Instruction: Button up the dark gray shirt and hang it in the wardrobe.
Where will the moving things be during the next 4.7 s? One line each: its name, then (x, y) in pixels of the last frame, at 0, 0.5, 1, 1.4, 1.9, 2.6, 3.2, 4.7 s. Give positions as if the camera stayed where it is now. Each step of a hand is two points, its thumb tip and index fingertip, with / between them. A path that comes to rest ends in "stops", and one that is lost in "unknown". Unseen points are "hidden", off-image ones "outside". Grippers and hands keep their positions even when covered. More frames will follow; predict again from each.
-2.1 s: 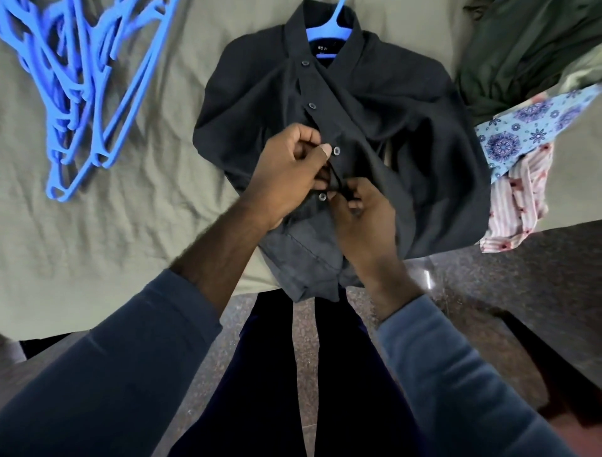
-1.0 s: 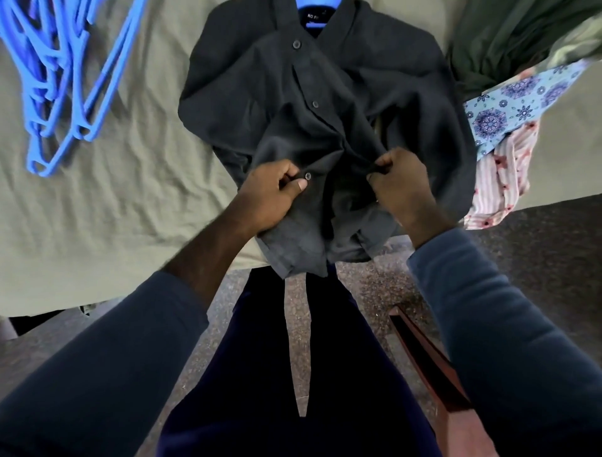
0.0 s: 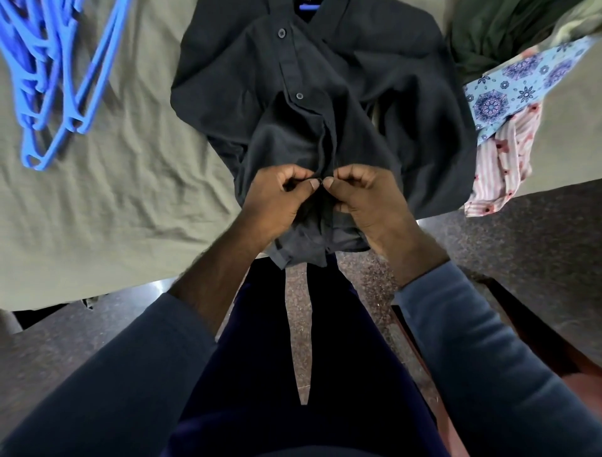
dark gray button-up shirt: (323, 115) (322, 117) (321, 114) (321, 115) (325, 115) (322, 119) (320, 123) (291, 140)
blue plastic hanger: (309, 6) hidden hidden hidden hidden hidden hidden outside
left hand: (315, 180)/(318, 177) (311, 183)/(313, 181) (313, 170)/(315, 181) (308, 176)/(303, 161) (319, 177)/(321, 163) (317, 168)/(302, 141) (266, 206)/(245, 177) (269, 3)/outside
right hand: (326, 182)/(328, 186) (321, 186)/(322, 190) (320, 178)/(325, 182) (321, 180)/(321, 181) (325, 180)/(327, 176) (318, 163)/(319, 171) (380, 178)/(380, 149) (304, 9)/outside

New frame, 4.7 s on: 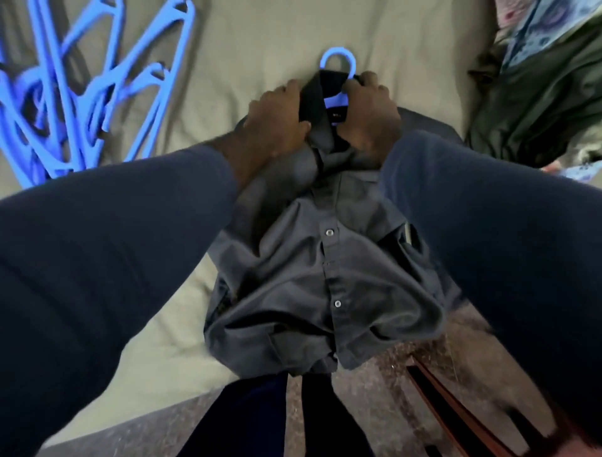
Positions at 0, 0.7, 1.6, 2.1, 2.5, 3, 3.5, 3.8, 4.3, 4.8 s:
dark gray button-up shirt: (325, 240) (365, 289) hidden hidden hidden hidden hidden hidden hidden hidden
blue plastic hanger: (336, 97) (570, 136) hidden hidden hidden hidden hidden hidden hidden hidden
left hand: (305, 122)/(292, 91) (448, 177)/(445, 162) unknown
right hand: (337, 124)/(348, 93) (560, 150)/(578, 126) unknown

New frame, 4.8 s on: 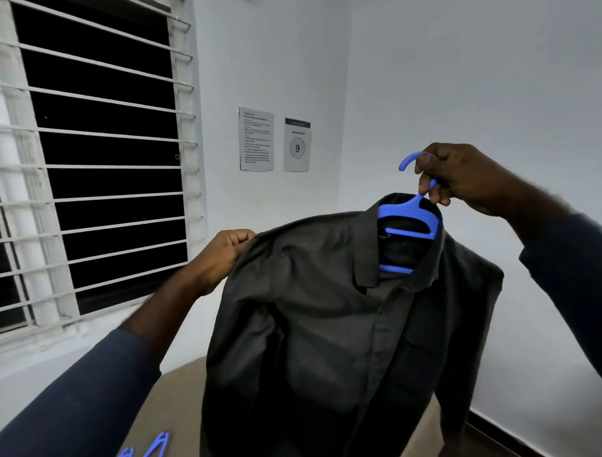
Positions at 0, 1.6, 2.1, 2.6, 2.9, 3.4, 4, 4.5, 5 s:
dark gray button-up shirt: (348, 339) (337, 435) outside outside outside outside outside outside outside
blue plastic hanger: (408, 211) (384, 358) outside outside outside outside outside outside outside
left hand: (265, 238)/(258, 257) (364, 258)/(353, 271) outside outside outside outside outside outside outside
right hand: (416, 156)/(416, 172) (427, 263)/(427, 268) outside outside outside outside outside outside outside

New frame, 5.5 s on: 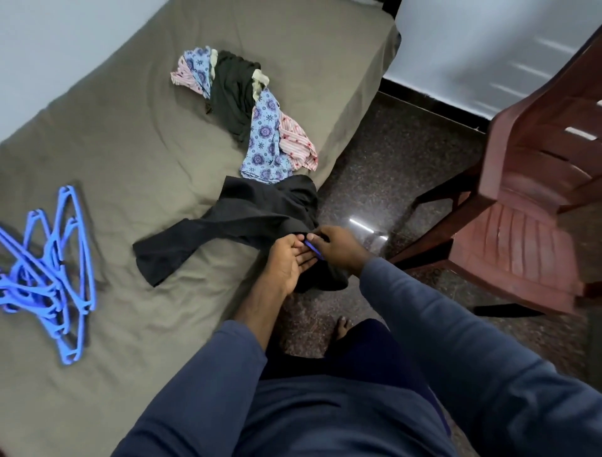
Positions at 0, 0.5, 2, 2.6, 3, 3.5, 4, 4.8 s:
dark gray button-up shirt: (263, 217) (261, 213) (301, 90) outside outside outside outside outside
blue plastic hanger: (313, 250) (292, 185) hidden hidden hidden hidden hidden hidden
left hand: (297, 247)/(305, 240) (258, 157)/(260, 146) outside outside unknown
right hand: (308, 239)/(312, 242) (324, 178)/(324, 183) unknown

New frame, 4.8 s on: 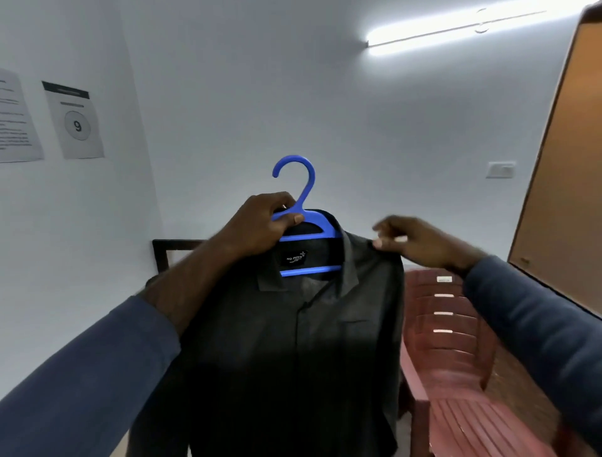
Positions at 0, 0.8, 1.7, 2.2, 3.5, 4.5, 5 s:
dark gray button-up shirt: (292, 358) outside hidden hidden hidden hidden hidden
blue plastic hanger: (304, 219) outside hidden hidden hidden hidden hidden
left hand: (299, 214)/(292, 221) outside unknown
right hand: (375, 241)/(375, 237) outside unknown

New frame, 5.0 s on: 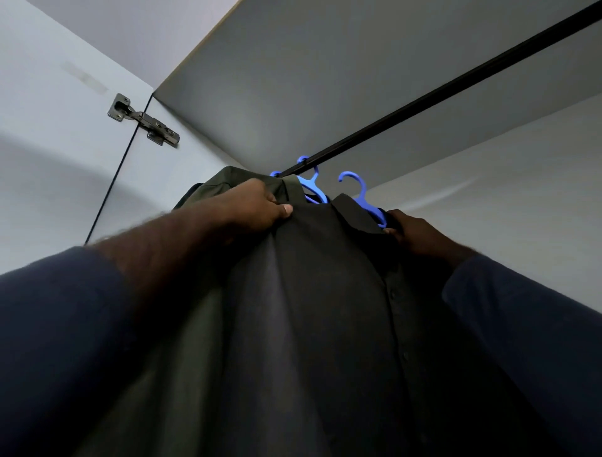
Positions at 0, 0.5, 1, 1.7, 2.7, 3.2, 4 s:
dark gray button-up shirt: (357, 335) (338, 314) (334, 302) (334, 301) (335, 406) (399, 432) (446, 414)
blue plastic hanger: (367, 208) (358, 196) (357, 185) (347, 176) (340, 177) stops
left hand: (292, 205)/(272, 222) (299, 202)/(283, 211) (301, 183)/(290, 189) (281, 167)/(268, 175) (206, 327)/(218, 327) (253, 387)/(256, 390) (319, 343)/(296, 292)
right hand: (383, 229)/(383, 219) (377, 218)/(383, 217) (358, 194)/(356, 209) (341, 233)/(353, 204) (321, 353)/(327, 344) (302, 338)/(287, 381) (420, 282)/(413, 290)

